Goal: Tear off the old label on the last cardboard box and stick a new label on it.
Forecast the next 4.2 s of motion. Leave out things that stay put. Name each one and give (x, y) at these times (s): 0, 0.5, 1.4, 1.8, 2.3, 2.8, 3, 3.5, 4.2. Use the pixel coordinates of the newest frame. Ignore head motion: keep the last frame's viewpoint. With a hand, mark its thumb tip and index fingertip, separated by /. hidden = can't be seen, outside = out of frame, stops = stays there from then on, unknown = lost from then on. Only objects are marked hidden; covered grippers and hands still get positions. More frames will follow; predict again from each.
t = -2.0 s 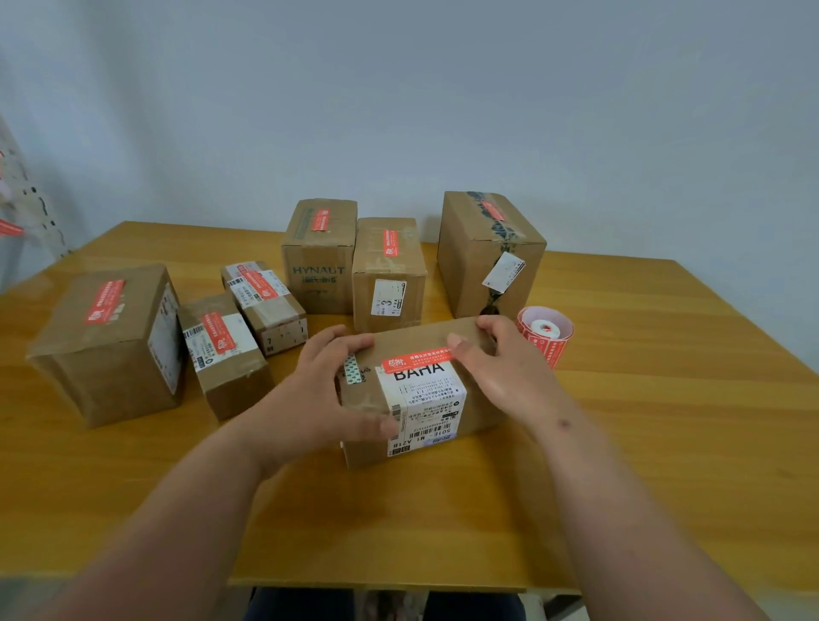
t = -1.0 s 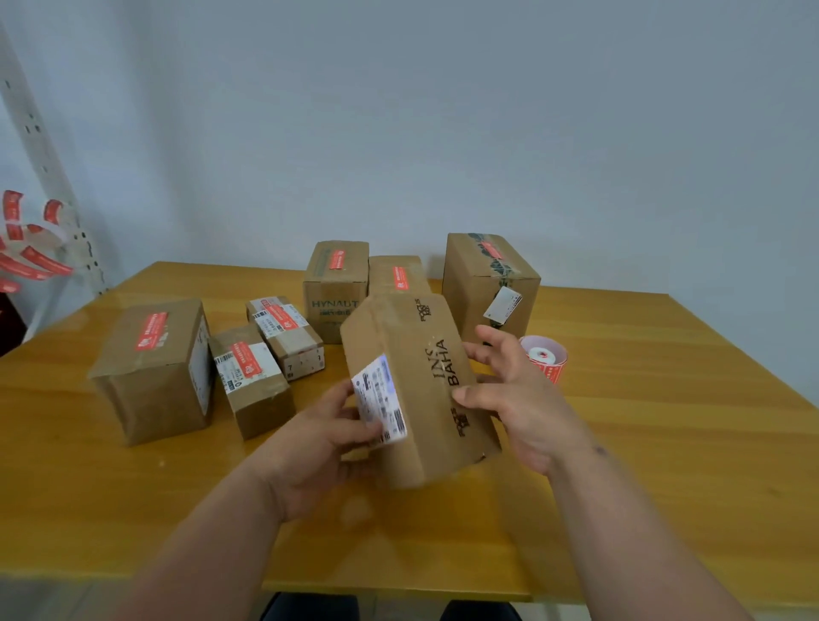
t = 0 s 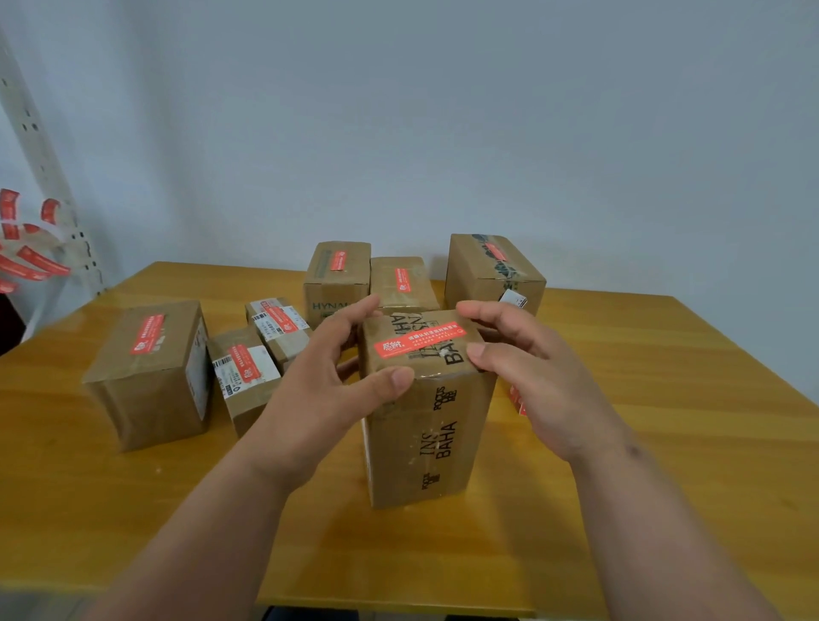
red sticker label: (420, 339) (420, 331) (429, 335) (422, 334) (421, 333) (414, 333) (413, 333) (406, 326) (407, 326)
left hand: (419, 375)/(386, 292) (378, 323)/(394, 294) (375, 320)/(404, 318) (376, 319)/(401, 317) (378, 321)/(403, 317) (377, 321)/(402, 317) (376, 321)/(401, 317) (378, 319)/(394, 306) (380, 321)/(387, 298)
right hand: (471, 350)/(451, 310) (451, 342)/(459, 345) (457, 329)/(455, 351) (445, 342)/(458, 354) (450, 329)/(467, 354) (435, 343)/(443, 355) (444, 322)/(453, 344) (471, 311)/(455, 316) (446, 318)/(454, 333)

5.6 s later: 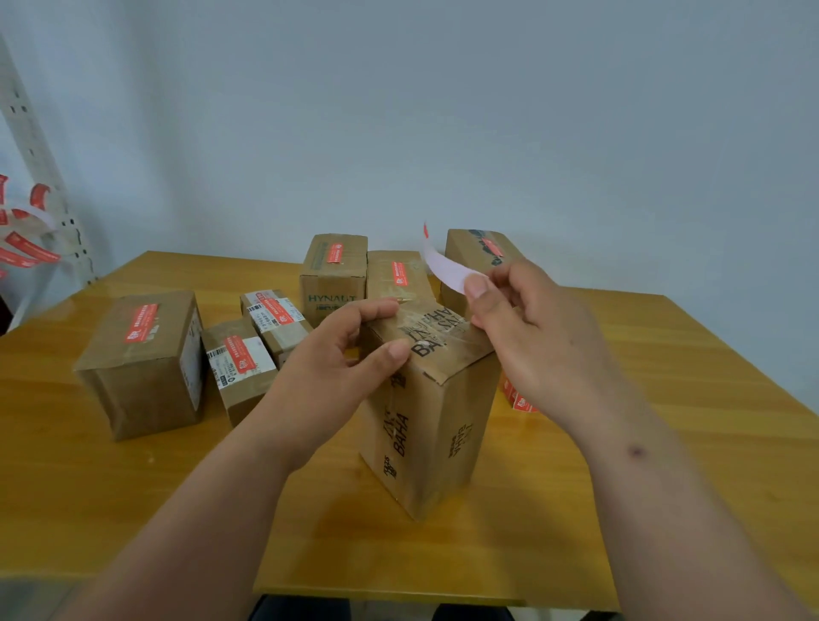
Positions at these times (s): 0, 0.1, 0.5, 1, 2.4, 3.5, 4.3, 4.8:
INS BAHA cardboard box: (427, 407) (427, 409) (388, 451) (404, 459) (393, 444) stops
red sticker label: (445, 266) (452, 257) (451, 287) (418, 309) (386, 389) (396, 407) stops
left hand: (406, 343)/(405, 300) (421, 338)/(412, 296) (448, 332)/(424, 291) (362, 499)/(388, 384) (368, 363)/(361, 357) (376, 379)/(377, 365) (387, 398)/(371, 368) (358, 398)/(365, 366)
right hand: (471, 268)/(471, 296) (477, 256)/(473, 294) (470, 288)/(455, 335) (441, 309)/(448, 341) (406, 351)/(431, 390) (417, 388)/(433, 404) (392, 399)/(426, 359) (424, 389)/(423, 366)

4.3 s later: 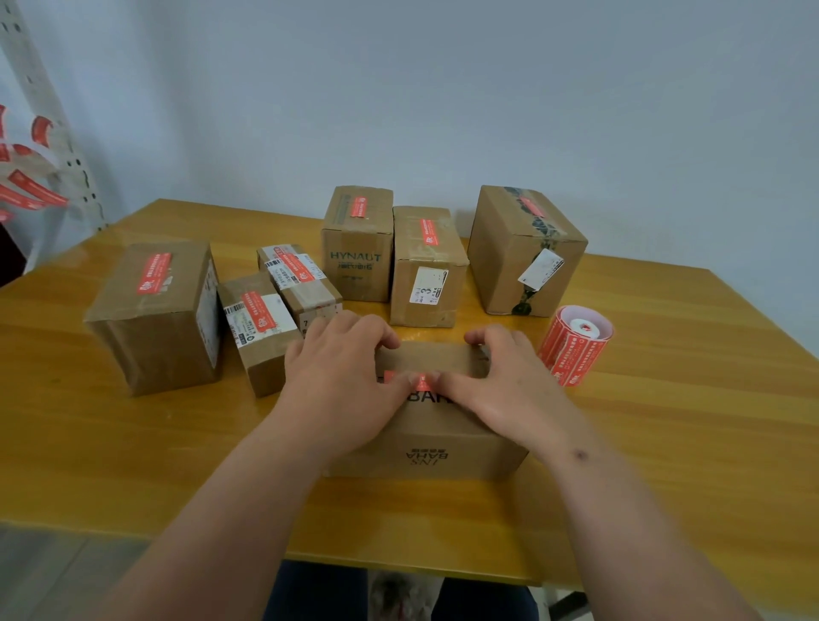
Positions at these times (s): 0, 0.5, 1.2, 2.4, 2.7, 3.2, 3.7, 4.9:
INS BAHA cardboard box: (426, 416) (426, 413) (426, 413) (492, 232) (511, 231) (483, 256) (495, 274) (495, 274)
red sticker label: (422, 382) (427, 382) (424, 381) (485, 245) stops
large plain cardboard box with red label: (156, 315) (156, 315) (156, 315) (156, 315) (156, 315) (156, 315) (162, 298) (240, 202)
small cardboard box with white shipping label: (260, 329) (260, 329) (260, 329) (260, 329) (260, 329) (260, 329) (259, 328) (290, 225)
small narrow cardboard box: (299, 283) (299, 283) (299, 283) (299, 283) (299, 283) (299, 283) (296, 278) (328, 227)
left hand: (421, 367)/(402, 334) (388, 365)/(397, 331) (371, 355)/(393, 328) (472, 255)/(470, 212) (491, 264)/(485, 219) (425, 284)/(416, 223) (267, 365)/(221, 262) (288, 255)/(279, 184)
right hand: (425, 368)/(460, 326) (459, 359)/(457, 333) (427, 378)/(453, 328) (510, 233)/(544, 232) (507, 244)/(558, 225) (451, 271)/(470, 245) (254, 379)/(259, 303) (300, 281)/(306, 245)

